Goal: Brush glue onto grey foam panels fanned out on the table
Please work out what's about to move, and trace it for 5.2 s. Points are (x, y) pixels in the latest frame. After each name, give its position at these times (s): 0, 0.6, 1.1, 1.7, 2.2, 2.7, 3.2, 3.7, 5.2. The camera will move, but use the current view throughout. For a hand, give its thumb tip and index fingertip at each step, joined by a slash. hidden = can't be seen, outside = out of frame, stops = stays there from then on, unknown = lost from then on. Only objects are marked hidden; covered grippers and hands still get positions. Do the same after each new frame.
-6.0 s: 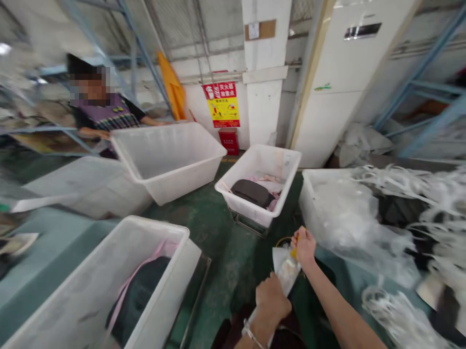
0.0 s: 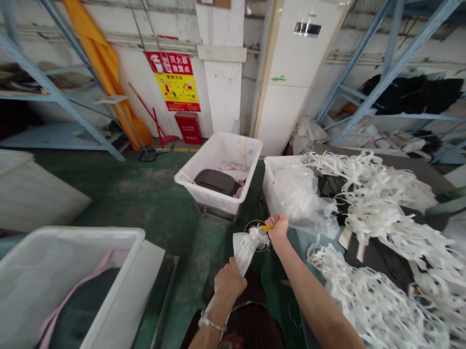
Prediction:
yellow-handled glue brush: (267, 228) (264, 229) (264, 229) (265, 230) (269, 226) (266, 223) (253, 232) (258, 229) (264, 225)
stack of white fabric strips: (237, 268) (236, 257) (238, 263) (236, 265) (240, 257) (242, 261) stops
left hand: (238, 277)/(235, 266) (233, 270)/(232, 257) (238, 275)/(237, 260) (234, 276)/(234, 262) (238, 268)/(237, 254) (239, 273)/(238, 258) (239, 274)/(236, 261) (238, 275)/(236, 263) (238, 274)/(237, 268)

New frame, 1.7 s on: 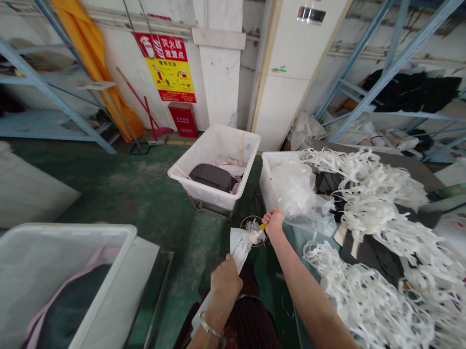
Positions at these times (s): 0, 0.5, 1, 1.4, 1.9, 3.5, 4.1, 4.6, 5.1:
yellow-handled glue brush: (262, 228) (267, 224) (264, 222) (251, 231) (256, 227) (261, 223) (268, 227) (264, 232) (266, 223)
stack of white fabric strips: (232, 264) (237, 256) (239, 259) (234, 261) (236, 263) (237, 261) (238, 254) (239, 264) (236, 264)
left hand: (230, 275)/(230, 261) (235, 268)/(234, 253) (236, 272)/(235, 257) (235, 273)/(233, 260) (235, 273)/(232, 261) (235, 273)/(234, 266) (237, 267)/(236, 258) (238, 273)/(238, 261) (234, 276)/(233, 264)
right hand: (275, 205)/(275, 214) (274, 207)/(275, 213) (271, 203)/(271, 210) (261, 206)/(262, 213) (259, 205)/(260, 213) (270, 204)/(272, 210) (272, 210)/(274, 212) (270, 210)/(268, 207) (274, 206)/(270, 210)

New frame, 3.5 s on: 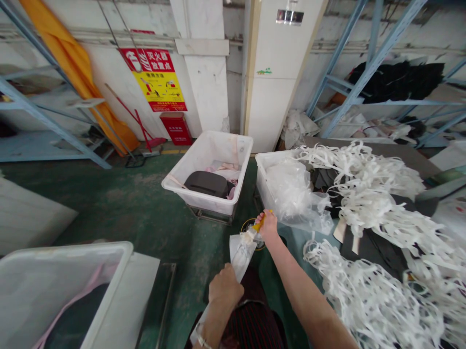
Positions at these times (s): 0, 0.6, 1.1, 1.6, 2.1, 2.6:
yellow-handled glue brush: (257, 227) (263, 231) (260, 237) (261, 226) (248, 247) (257, 236)
right hand: (264, 206)/(267, 213) (267, 213)/(269, 214) (264, 213)/(262, 210) (268, 208)/(265, 213) (259, 215)/(261, 225) (256, 216)/(260, 225)

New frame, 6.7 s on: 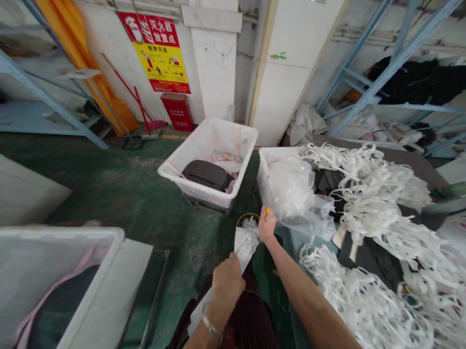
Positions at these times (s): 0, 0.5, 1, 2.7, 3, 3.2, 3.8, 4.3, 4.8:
yellow-handled glue brush: (256, 228) (254, 232) (257, 226) (252, 233) (252, 233) (241, 242) (255, 229) (254, 237) (243, 271)
stack of white fabric strips: (236, 263) (231, 265) (225, 265) (225, 272) (223, 272) (228, 270) (222, 268) (218, 265) (231, 234)
left hand: (232, 272)/(232, 258) (230, 275)/(230, 261) (223, 278)/(223, 266) (225, 286)/(225, 271) (222, 286)/(222, 268) (225, 286)/(225, 268) (223, 282)/(219, 271) (226, 255)/(213, 252) (234, 252)/(230, 231)

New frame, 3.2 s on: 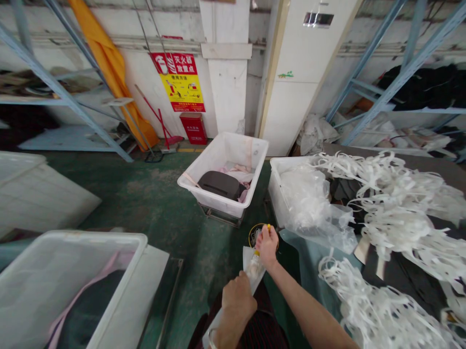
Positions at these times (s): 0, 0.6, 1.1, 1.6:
yellow-handled glue brush: (258, 252) (271, 239) (270, 247) (262, 281)
stack of white fabric strips: (245, 281) (239, 278) (236, 274) (248, 243)
left hand: (243, 297)/(242, 279) (240, 293)/(236, 281) (244, 264)/(231, 261) (251, 261)/(247, 240)
right hand: (265, 224)/(267, 233) (283, 220)/(284, 228) (272, 228)/(277, 236) (248, 246)/(252, 248)

